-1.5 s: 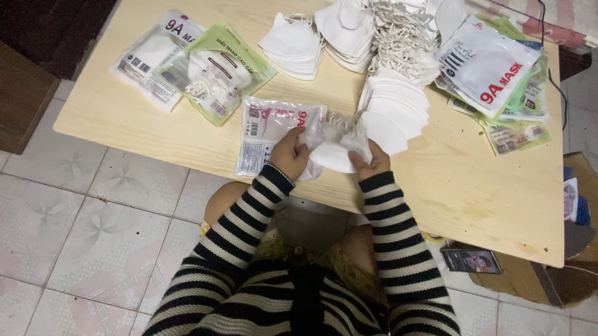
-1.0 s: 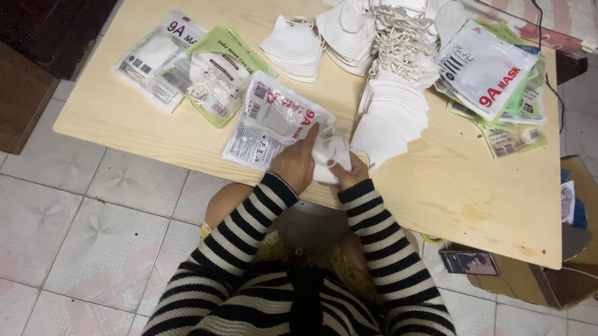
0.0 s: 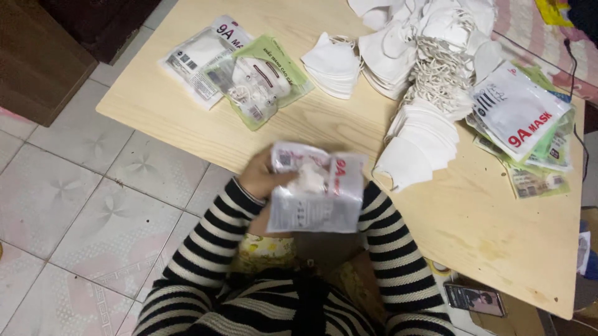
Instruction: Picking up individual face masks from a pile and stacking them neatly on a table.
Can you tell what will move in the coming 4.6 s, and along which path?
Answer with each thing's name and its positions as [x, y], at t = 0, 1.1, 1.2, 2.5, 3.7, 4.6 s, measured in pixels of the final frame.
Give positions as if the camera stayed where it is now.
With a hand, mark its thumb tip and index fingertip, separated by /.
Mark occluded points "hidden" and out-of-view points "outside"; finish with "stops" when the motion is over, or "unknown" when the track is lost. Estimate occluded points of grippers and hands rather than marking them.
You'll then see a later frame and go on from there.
white 9A mask packet: [316, 189] [237, 62] stops
white face mask: hidden hidden hidden [422, 138] [377, 171] hidden
left hand: [306, 181]/[300, 153] [367, 128]/[368, 122] [367, 132]/[369, 126] [360, 136]/[372, 135] [362, 134]/[367, 133] [362, 145]/[365, 142]
right hand: [337, 164]/[343, 145] [405, 159]/[419, 145] [404, 159]/[419, 141] [413, 144]/[425, 130] [376, 165]/[382, 146] [386, 142]/[394, 138]

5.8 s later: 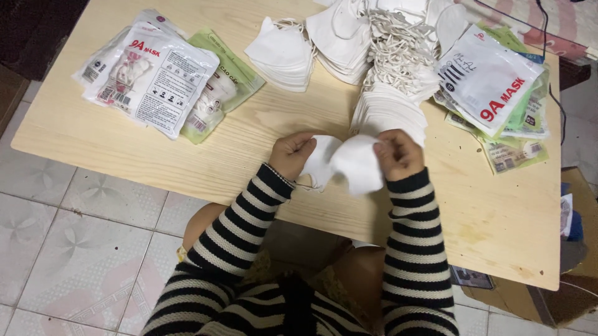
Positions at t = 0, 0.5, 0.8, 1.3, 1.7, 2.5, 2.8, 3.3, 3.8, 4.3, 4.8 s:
stack of white face masks: [320, 161] [325, 170] [327, 170] [328, 168] [328, 168] [320, 161] [324, 171] stops
white face mask: [359, 164] [331, 171] hidden hidden hidden hidden hidden hidden hidden hidden hidden
white face mask: hidden [392, 137] [392, 137] [381, 135] [380, 134] [362, 168] [333, 170] hidden hidden hidden hidden
left hand: [315, 137]/[320, 132] [319, 140]/[326, 137] [322, 144]/[326, 140] [322, 140]/[328, 134] [319, 143]/[323, 138] [312, 134]/[318, 128] [313, 136]/[320, 133] [316, 140]/[320, 128] [315, 148]/[312, 120] [319, 149]/[316, 120] [326, 159]/[321, 121]
right hand: [377, 142]/[380, 137] [337, 146]/[342, 145] [339, 146]/[341, 143] [385, 135]/[394, 130] [384, 136]/[397, 123] [377, 141]/[381, 133] [342, 147]/[344, 141] [329, 151]/[334, 138] [335, 152]/[339, 147] [336, 150]/[342, 141] [335, 148]/[341, 141]

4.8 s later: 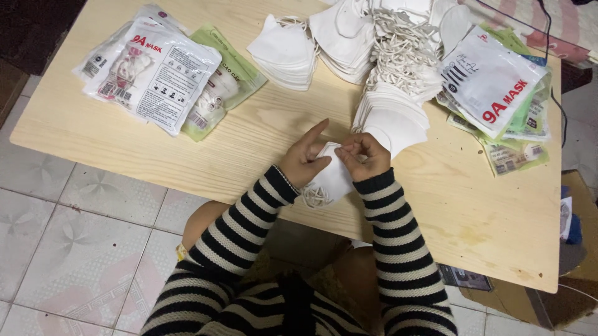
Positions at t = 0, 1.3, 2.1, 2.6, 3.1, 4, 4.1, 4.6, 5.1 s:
stack of white face masks: [328, 175] [336, 161] [333, 166] [336, 164] [327, 155] [334, 167] stops
white face mask: [395, 130] [380, 136] [342, 164] hidden hidden hidden hidden hidden hidden
white face mask: hidden hidden [390, 123] [381, 132] [388, 128] [341, 165] [340, 165] hidden hidden
left hand: [330, 159]/[325, 121] [321, 147]/[334, 144] [328, 143]/[333, 147] [326, 142]/[329, 145] [317, 135]/[320, 136] [324, 140]/[334, 149] [326, 141]/[334, 148] [325, 144]/[330, 146] [324, 141]/[328, 142]
right hand: [339, 149]/[345, 142] [400, 134]/[406, 134] [357, 145]/[362, 144] [388, 137]/[403, 123] [413, 127]/[420, 128] [356, 144]/[362, 140] [355, 144]/[360, 139] [391, 134]/[402, 121] [393, 136]/[405, 127]

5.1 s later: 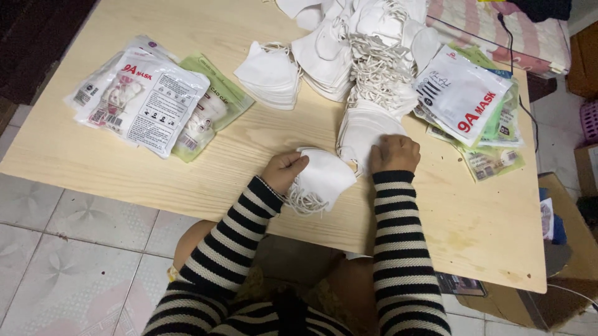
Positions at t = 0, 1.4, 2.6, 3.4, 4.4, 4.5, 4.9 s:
white face mask: [367, 136] [329, 171] hidden hidden hidden hidden hidden
white face mask: hidden [373, 134] [341, 172] hidden hidden hidden hidden
white face mask: hidden hidden [372, 130] [369, 131] [340, 175] stops
left hand: [309, 156]/[313, 157] [305, 156]/[309, 158] [305, 152]/[308, 150] [309, 159]/[310, 164] [311, 154]/[316, 161] [311, 155]/[316, 161] [323, 158]/[325, 161]
right hand: [375, 148]/[385, 140] [339, 160]/[346, 155] [355, 160]/[361, 155] [380, 142]/[402, 121] [355, 162]/[355, 157] [349, 162]/[349, 157] [349, 160]/[348, 156]

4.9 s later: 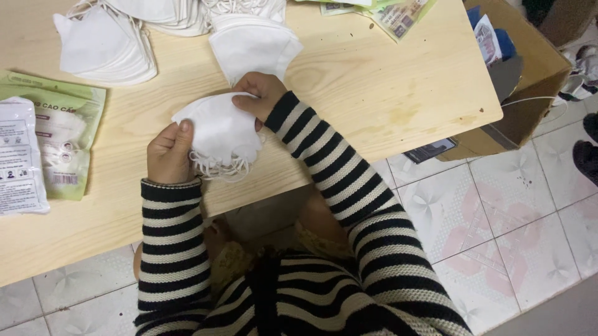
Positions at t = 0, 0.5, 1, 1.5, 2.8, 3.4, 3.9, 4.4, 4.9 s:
white face mask: [254, 51] [254, 51] [246, 56] [243, 62] hidden hidden hidden hidden hidden
white face mask: hidden hidden hidden hidden [249, 59] [242, 70] [230, 115] hidden hidden
white face mask: hidden hidden hidden hidden hidden hidden [250, 51] [258, 60] [258, 64]
left hand: [189, 119]/[199, 119] [194, 124]/[197, 124] [195, 122]/[194, 119] [198, 122]/[199, 119] [200, 122]/[196, 116] [191, 128]/[183, 105] [181, 115]/[198, 122] [196, 120]/[201, 118] [178, 123]/[181, 115]
right hand: [235, 100]/[234, 95] [235, 109]/[237, 101] [265, 59]/[273, 30] [264, 53]/[271, 51] [269, 63]/[276, 38] [265, 53]/[268, 53] [250, 73]/[247, 74] [283, 60]/[289, 41] [289, 62]/[289, 59]

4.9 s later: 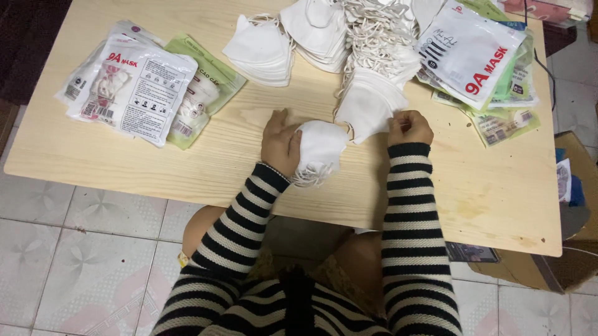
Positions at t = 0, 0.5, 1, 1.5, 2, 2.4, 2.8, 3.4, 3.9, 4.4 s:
white face mask: [368, 112] [368, 117] [331, 145] hidden hidden hidden hidden hidden hidden hidden
white face mask: hidden hidden [372, 102] [368, 108] [367, 108] [368, 121] [345, 140] [335, 139] [333, 143] [338, 140]
left hand: [298, 128]/[300, 123] [294, 123]/[303, 118] [301, 125]/[312, 124] [303, 128]/[314, 128] [302, 129]/[312, 129] [303, 129]/[311, 128] [295, 124]/[305, 126] [296, 121]/[305, 124] [290, 121]/[302, 123] [292, 124]/[299, 123]
right hand: [394, 122]/[396, 120] [401, 114]/[405, 114] [358, 133]/[362, 130] [382, 123]/[397, 110] [391, 112]/[397, 113] [404, 109]/[413, 105] [367, 126]/[374, 119] [354, 128]/[356, 125] [353, 133]/[355, 127] [361, 125]/[365, 119]

